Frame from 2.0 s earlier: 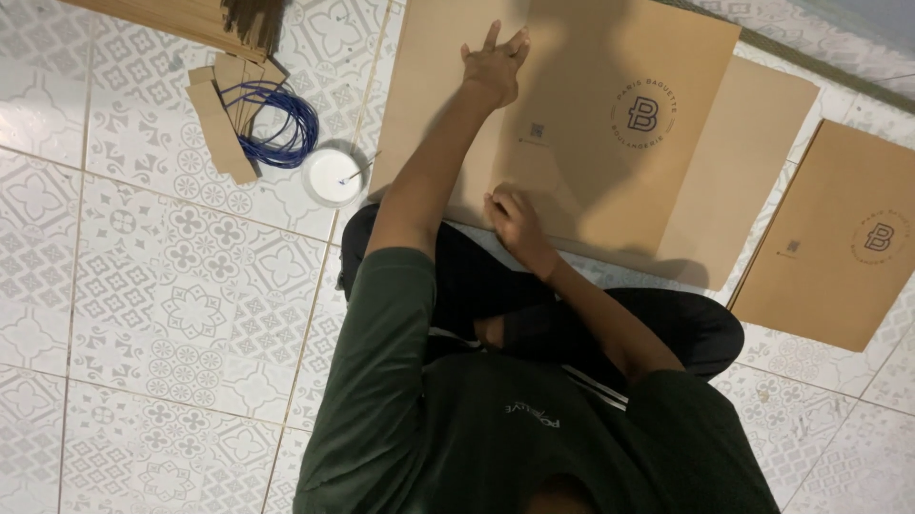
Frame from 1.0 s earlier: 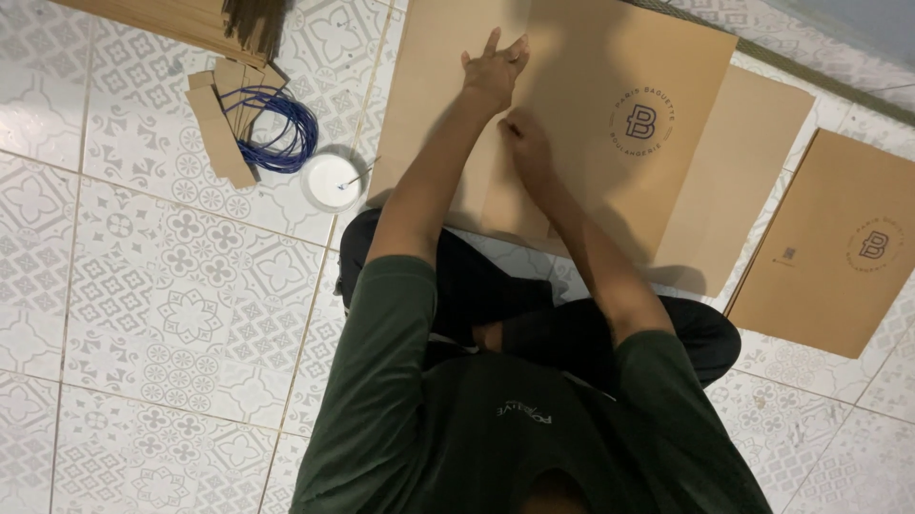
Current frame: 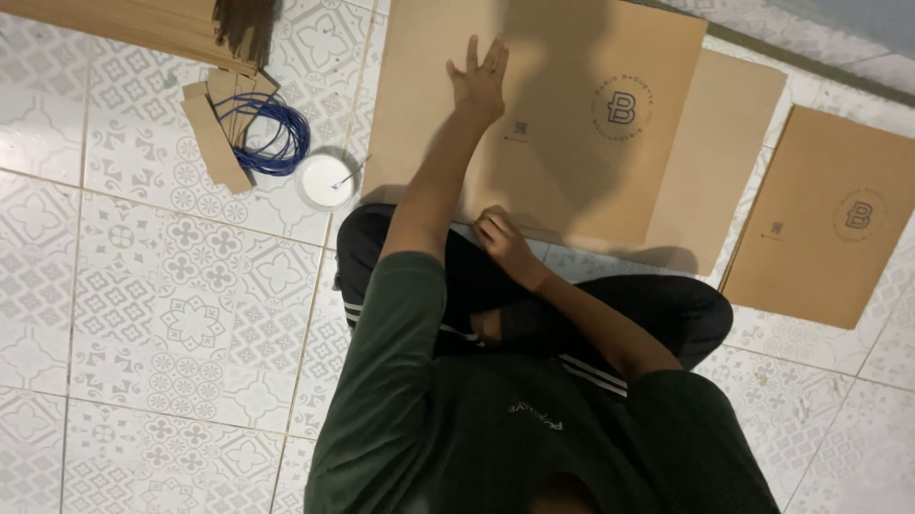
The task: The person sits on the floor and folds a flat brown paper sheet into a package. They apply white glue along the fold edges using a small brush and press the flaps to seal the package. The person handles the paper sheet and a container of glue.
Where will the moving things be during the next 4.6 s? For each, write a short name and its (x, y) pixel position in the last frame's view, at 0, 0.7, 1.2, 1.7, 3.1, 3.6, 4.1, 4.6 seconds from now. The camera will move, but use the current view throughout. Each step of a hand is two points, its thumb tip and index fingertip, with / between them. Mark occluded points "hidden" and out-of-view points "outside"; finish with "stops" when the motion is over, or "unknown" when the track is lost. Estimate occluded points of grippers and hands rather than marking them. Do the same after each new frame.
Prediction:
brown paper bag with logo: (589, 117) (583, 124) (537, 152) (552, 138) (532, 105) (531, 112) (539, 164) (532, 162)
left hand: (488, 95)/(502, 48) (502, 161)/(483, 145) (495, 205)/(487, 195) (440, 183)/(395, 151) (476, 214)/(494, 196) (419, 205)/(419, 192) (436, 294)/(431, 230) (337, 217)/(252, 193)
right hand: (476, 231)/(476, 227) (496, 239)/(513, 219) (525, 292)/(507, 288) (645, 250)/(636, 256) (518, 226)/(514, 197) (571, 243)/(565, 228) (595, 294)/(601, 241) (371, 192)/(374, 170)

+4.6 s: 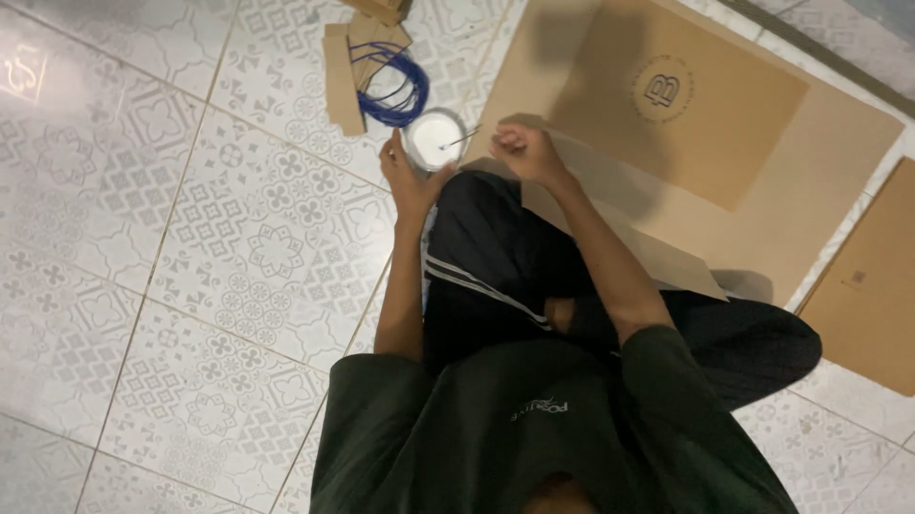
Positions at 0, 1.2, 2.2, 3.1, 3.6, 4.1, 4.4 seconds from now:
brown paper bag with logo: (650, 146) (650, 146) (653, 162) (676, 168) stops
round container of white glue: (435, 141) (442, 141) (470, 135) stops
small glue brush: (459, 140) (454, 110) (629, 128) (611, 144) (598, 149) stops
left hand: (459, 165)/(395, 127) (461, 170)/(415, 132) (537, 186)/(539, 178) (562, 185)/(565, 164) stops
right hand: (493, 149)/(497, 131) (455, 109)/(454, 100) (655, 127)/(653, 125) (629, 146)/(630, 142) (616, 151)/(617, 146) stops

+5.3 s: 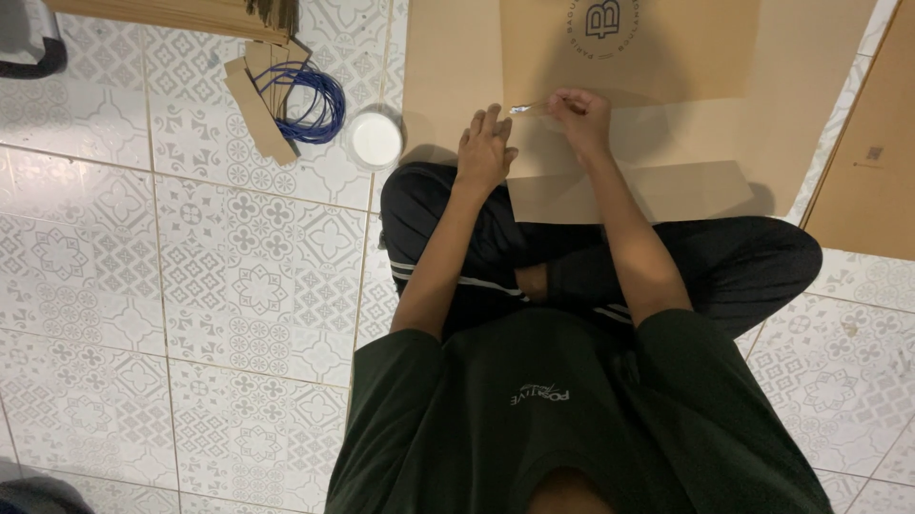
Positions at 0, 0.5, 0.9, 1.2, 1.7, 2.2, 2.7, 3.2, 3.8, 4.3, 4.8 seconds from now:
small glue brush: (532, 107) (539, 108) (548, 108) (557, 107) (566, 108) (577, 108) (592, 107) (608, 105) (629, 98) (659, 92) (632, 99)
right hand: (550, 103)/(555, 94) (558, 104)/(561, 96) (569, 104)/(572, 98) (577, 104)/(580, 98) (587, 106)/(589, 100) (600, 106)/(603, 102) (614, 106)/(615, 102) (634, 106)/(632, 103) (654, 100)/(653, 96) (690, 87)/(689, 84) (651, 95)/(655, 86)

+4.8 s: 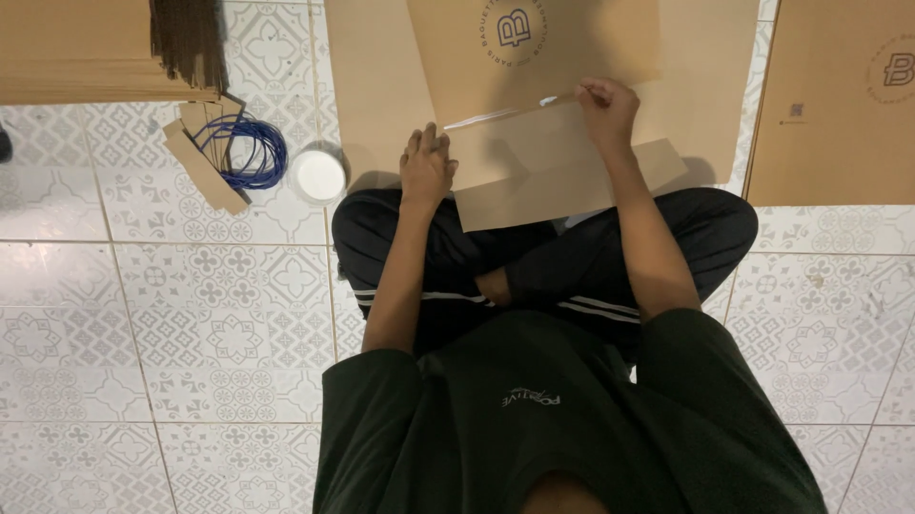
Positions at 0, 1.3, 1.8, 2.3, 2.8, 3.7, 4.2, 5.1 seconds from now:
small glue brush: (562, 97) (531, 109) (461, 125) (492, 120) (549, 108) (468, 128) (511, 117) (461, 130)
right hand: (579, 92)/(582, 82) (548, 104)/(551, 96) (469, 119)/(471, 110) (504, 115)/(506, 107) (564, 106)/(566, 103) (480, 123)/(481, 112) (527, 112)/(529, 106) (471, 121)/(472, 114)

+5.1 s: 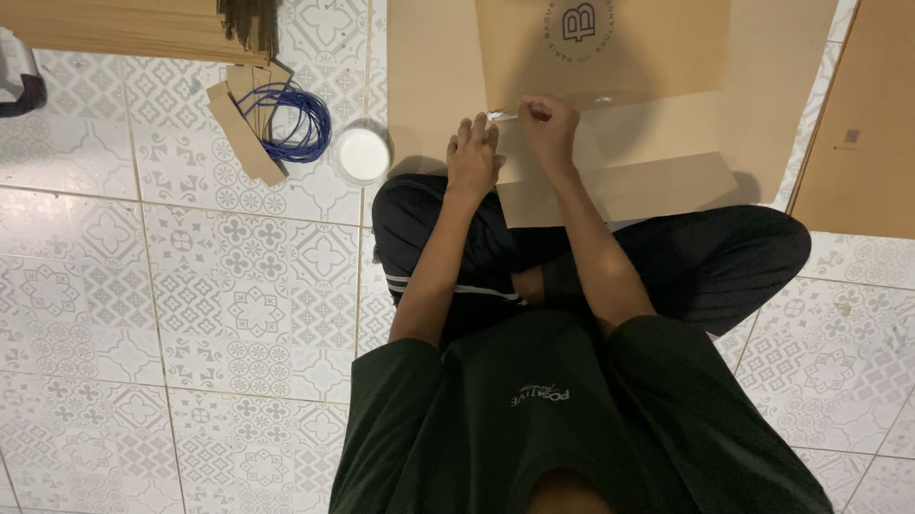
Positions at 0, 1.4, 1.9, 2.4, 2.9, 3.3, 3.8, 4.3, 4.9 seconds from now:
small glue brush: (509, 116) (525, 112) (578, 104) (556, 107) (594, 97) (583, 103) (644, 73) (604, 95) (613, 93)
right hand: (521, 107)/(522, 100) (540, 110)/(541, 103) (594, 100)/(595, 96) (573, 104)/(574, 97) (610, 96)/(612, 93) (595, 103)/(601, 94) (669, 63)/(669, 67) (617, 93)/(621, 81) (627, 90)/(634, 82)

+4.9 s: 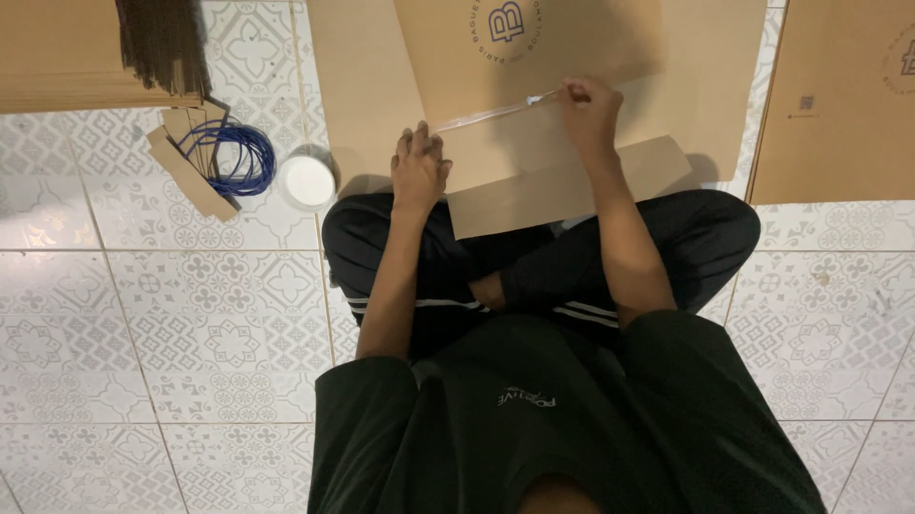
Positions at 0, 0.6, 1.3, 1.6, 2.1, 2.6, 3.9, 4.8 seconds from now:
small glue brush: (548, 94) (546, 95) (596, 79) (588, 82) (572, 84) (563, 86) (570, 86) (456, 126)
right hand: (561, 91)/(566, 81) (560, 90)/(563, 82) (616, 71)/(618, 66) (610, 73)/(613, 69) (593, 76)/(594, 72) (586, 79)/(586, 74) (593, 81)/(593, 77) (471, 116)/(473, 123)

